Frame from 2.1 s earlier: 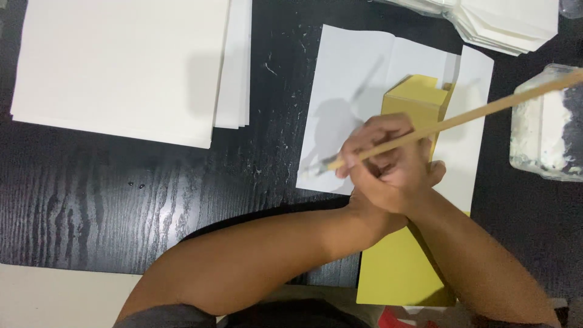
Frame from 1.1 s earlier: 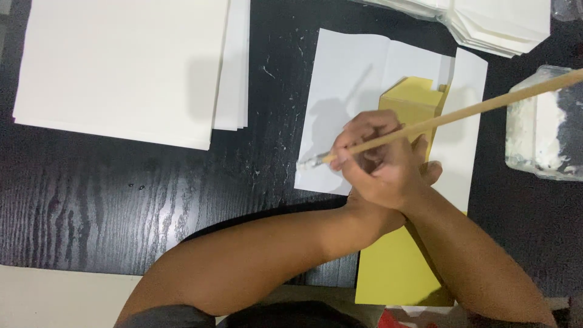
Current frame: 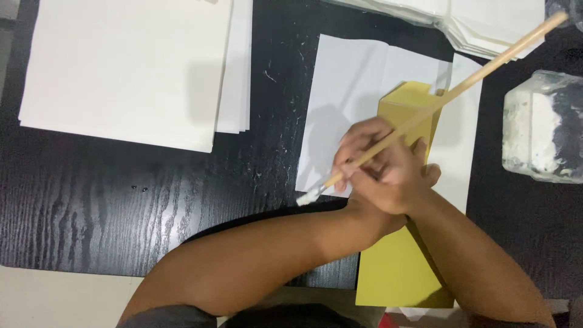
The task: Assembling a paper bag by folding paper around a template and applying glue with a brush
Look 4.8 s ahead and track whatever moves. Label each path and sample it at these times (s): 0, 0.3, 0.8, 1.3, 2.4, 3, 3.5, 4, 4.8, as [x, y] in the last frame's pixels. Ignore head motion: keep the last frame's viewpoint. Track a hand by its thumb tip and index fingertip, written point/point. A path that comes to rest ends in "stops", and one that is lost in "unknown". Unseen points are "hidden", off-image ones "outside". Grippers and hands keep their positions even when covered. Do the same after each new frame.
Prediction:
wooden-handled glue brush: [432, 108] [455, 120] [445, 90] [447, 93] [451, 66] [438, 84] [443, 66] [424, 41] [459, 53]
left hand: [391, 189]/[394, 164] [417, 199]/[411, 167] [424, 207]/[396, 189] [412, 213]/[395, 186] [413, 208]/[407, 168] [416, 205]/[393, 200] [409, 213]/[388, 193] [412, 206]/[413, 160] [414, 205]/[406, 162]
right hand: [342, 173]/[342, 143] [369, 131]/[385, 110] [339, 135]/[335, 109] [346, 118]/[348, 90] [336, 105]/[345, 77] [334, 151]/[319, 128] [338, 123]/[332, 99] [342, 78]/[347, 60] [343, 81]/[350, 67]

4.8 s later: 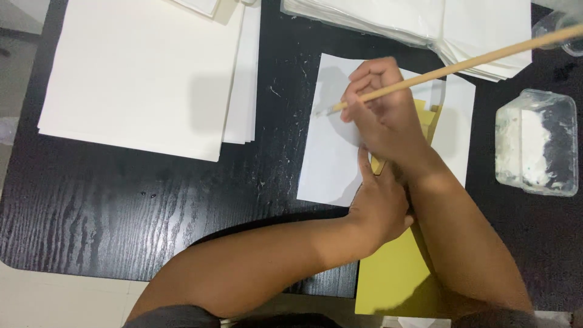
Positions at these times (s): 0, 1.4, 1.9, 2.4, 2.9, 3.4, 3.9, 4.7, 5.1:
wooden-handled glue brush: [451, 69] [447, 70] [444, 68] [449, 69] [450, 75] [448, 49] [370, 26] [403, 25] [417, 24]
left hand: [413, 212]/[405, 171] [418, 211]/[411, 182] [420, 210]/[418, 180] [418, 210]/[414, 181] [418, 211]/[416, 175] [419, 211]/[433, 180] [405, 204]/[413, 165] [412, 211]/[416, 162] [414, 209]/[418, 161]
right hand: [346, 93]/[352, 80] [350, 89]/[362, 71] [358, 90]/[366, 78] [362, 84]/[368, 72] [351, 98]/[359, 87] [366, 71]/[376, 55] [340, 45]/[353, 37] [351, 46]/[363, 41] [358, 45]/[369, 41]

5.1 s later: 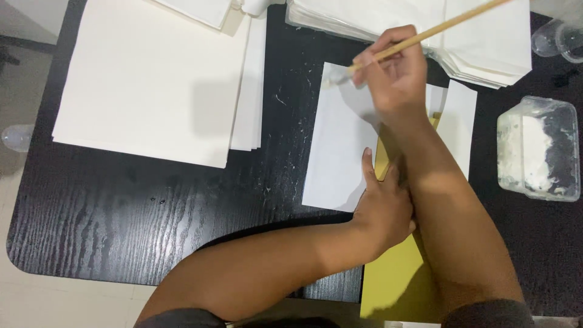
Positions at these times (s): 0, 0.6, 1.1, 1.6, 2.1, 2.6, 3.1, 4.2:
wooden-handled glue brush: [419, 37] [414, 47] [303, 90] [582, 95] outside outside [531, 76] [386, 39]
left hand: [417, 215]/[421, 168] [416, 222]/[419, 167] [400, 228]/[391, 219] [430, 217]/[435, 172] [425, 218]/[434, 173] [425, 217]/[432, 173] [427, 216]/[433, 174] [413, 222]/[423, 173]
right hand: [361, 57]/[372, 53] [353, 72]/[363, 65] [309, 174]/[298, 170] [516, 93]/[550, 79] outside outside [494, 78]/[510, 61] [370, 55]/[373, 30]

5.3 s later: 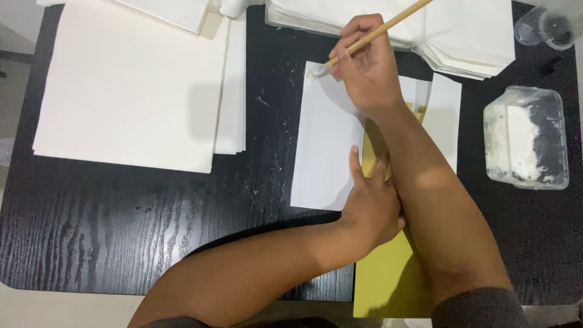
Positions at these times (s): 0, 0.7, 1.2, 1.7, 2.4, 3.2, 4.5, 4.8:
wooden-handled glue brush: [372, 36] [383, 42] [371, 45] [413, 32] [375, 45] outside [550, 125] [546, 128]
left hand: [405, 214]/[408, 168] [405, 215]/[408, 166] [405, 218]/[398, 174] [404, 214]/[407, 163] [406, 214]/[405, 165] [416, 211]/[420, 168] stops
right hand: [339, 45]/[345, 34] [336, 67]/[338, 51] [337, 62]/[340, 51] [332, 54]/[333, 50] [324, 84]/[319, 77] outside [533, 120]/[564, 86] [426, 139]/[437, 106]

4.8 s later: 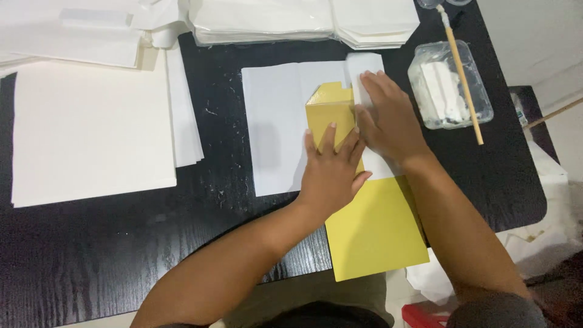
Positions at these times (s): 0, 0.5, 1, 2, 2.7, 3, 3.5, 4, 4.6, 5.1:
creased white paper sheet: [310, 125] [311, 122] [310, 123] [309, 121] [310, 121] [313, 124] [324, 121] [343, 116] [350, 116] [351, 116]
left hand: [370, 173]/[362, 137] [358, 136]/[339, 136] [305, 61]/[294, 73] [293, 143]/[246, 120] [284, 125]/[254, 101] [297, 151]/[273, 142] [329, 176]/[329, 146] [336, 174]/[342, 135] [358, 171]/[352, 139] [374, 177]/[369, 148]
right hand: [358, 108]/[360, 79] [353, 113]/[355, 82] [358, 112]/[359, 82] [358, 106]/[356, 81] [358, 105]/[357, 81] [360, 102]/[356, 80] [365, 104]/[356, 79] [365, 105]/[355, 79] [370, 104]/[369, 70] [374, 105]/[372, 68]

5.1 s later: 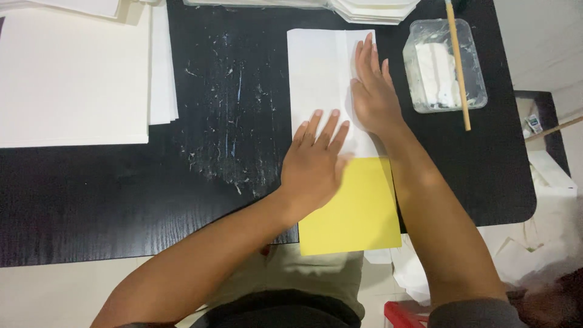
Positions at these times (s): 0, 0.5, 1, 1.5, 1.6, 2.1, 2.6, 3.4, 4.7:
creased white paper sheet: [335, 91] [323, 96] [309, 91] [303, 93] stops
yellow card template: [343, 159] [326, 164] [311, 159] stops
left hand: [348, 154]/[347, 123] [342, 188]/[336, 136] [324, 148]/[316, 107] [329, 61]/[320, 34] [332, 60]/[322, 31] [321, 189]/[322, 140] [330, 78]/[324, 48] [327, 59]/[316, 31] [260, 70]/[250, 54]
right hand: [361, 81]/[362, 41] [361, 77]/[361, 45] [333, 83]/[327, 52] [330, 72]/[332, 49] [332, 74]/[332, 49] [332, 74]/[342, 43] [336, 73]/[342, 44] [332, 76]/[341, 44] [308, 60]/[307, 52]

